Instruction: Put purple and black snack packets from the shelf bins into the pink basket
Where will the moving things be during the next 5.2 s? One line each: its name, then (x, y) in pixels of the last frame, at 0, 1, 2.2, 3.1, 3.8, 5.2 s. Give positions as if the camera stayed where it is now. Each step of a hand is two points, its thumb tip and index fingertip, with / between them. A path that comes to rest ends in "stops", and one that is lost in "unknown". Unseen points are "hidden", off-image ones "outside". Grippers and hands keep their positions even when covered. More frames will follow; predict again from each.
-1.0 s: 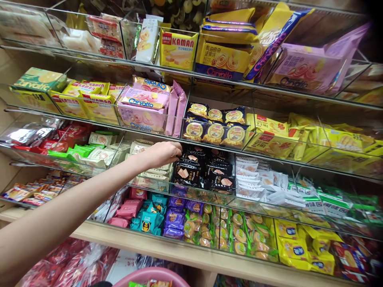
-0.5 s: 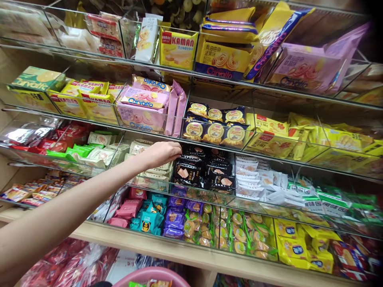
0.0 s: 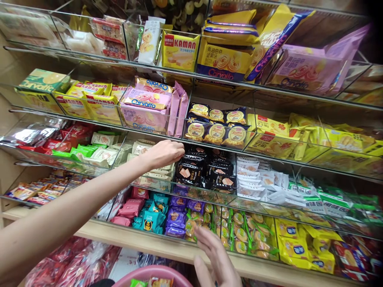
black snack packets: (189, 174) hidden (191, 165) (188, 164) (191, 166) (188, 178)
left hand: (183, 155)/(178, 158) (185, 158)/(182, 160) (194, 157)/(193, 154) (198, 157)/(193, 156) (193, 156)/(187, 152) (181, 188)/(194, 166)

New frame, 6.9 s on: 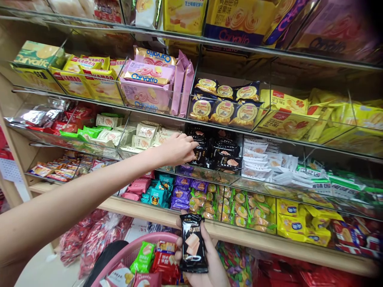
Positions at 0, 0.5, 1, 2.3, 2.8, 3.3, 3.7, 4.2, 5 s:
black snack packets: (193, 243) (191, 243) (191, 243) (192, 241) (191, 240) (190, 246) (182, 249) (179, 259) (177, 277)
black snack packets: (198, 155) (197, 153) (198, 151) (193, 140) (171, 212) (176, 232) (165, 239) (161, 245) (173, 254)
left hand: (196, 156)/(195, 149) (195, 157)/(200, 147) (194, 158)/(201, 145) (198, 146)/(200, 129) (177, 215)/(178, 203) (182, 238)/(182, 217) (176, 235)/(174, 227) (169, 231)/(173, 232) (172, 238)/(170, 223)
right hand: (200, 222)/(183, 220) (198, 221)/(181, 220) (197, 221)/(178, 223) (198, 224)/(186, 220) (199, 224)/(190, 223) (188, 238)/(192, 226) (189, 233)/(182, 223) (186, 237)/(173, 231) (185, 247)/(174, 241)

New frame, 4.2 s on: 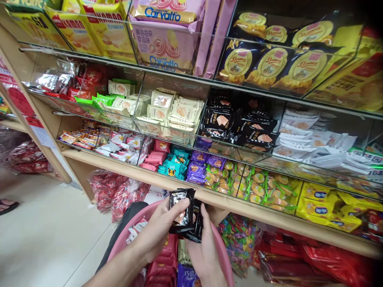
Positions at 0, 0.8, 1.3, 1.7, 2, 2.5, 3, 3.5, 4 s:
black snack packets: (195, 222) (195, 236) (198, 231) (199, 244) (205, 227) (218, 234) (218, 238) (213, 238) (203, 242)
black snack packets: (181, 210) (192, 218) (191, 224) (190, 231) (189, 238) outside hidden hidden hidden
left hand: (188, 199)/(191, 200) (190, 205)/(186, 192) (170, 228)/(211, 203) (193, 226)/(222, 225) (171, 239)/(201, 222) outside outside outside outside
right hand: (202, 205)/(189, 199) (203, 213)/(190, 207) (202, 220)/(197, 215) (202, 225)/(198, 222) (209, 225)/(203, 220) (223, 230)/(213, 214) (223, 234)/(212, 217) (221, 232)/(212, 225) (212, 233)/(200, 226)

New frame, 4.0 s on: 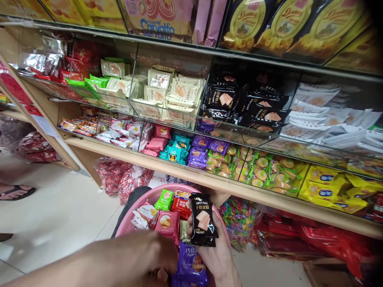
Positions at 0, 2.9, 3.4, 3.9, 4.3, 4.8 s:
black snack packets: (203, 220) (166, 264) (165, 268) (156, 262) (157, 256) (151, 270)
left hand: outside outside/(158, 217) (151, 258)/(156, 226) (144, 248)/(147, 231) (147, 242)/(146, 225) (148, 262)/(157, 237)

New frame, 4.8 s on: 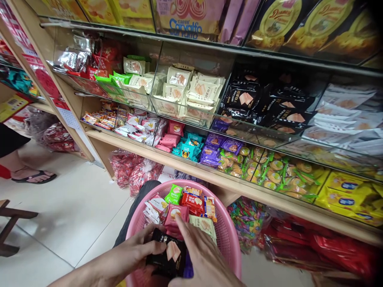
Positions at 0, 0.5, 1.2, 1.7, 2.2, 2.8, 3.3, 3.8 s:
black snack packets: (167, 254) (169, 257) (173, 261) (171, 264) (172, 264) (176, 267) (176, 268) (176, 270)
left hand: (166, 245)/(171, 225) (173, 256)/(177, 251) (179, 258)/(174, 245) (180, 268)/(180, 253) (180, 261)/(176, 256) (184, 251)/(183, 263) (182, 252)/(181, 265) (183, 263)/(185, 269)
right hand: (179, 284)/(178, 214) (216, 237)/(226, 207) (236, 239)/(245, 222) (232, 239)/(241, 223) (229, 239)/(241, 228) (220, 243)/(235, 226) stops

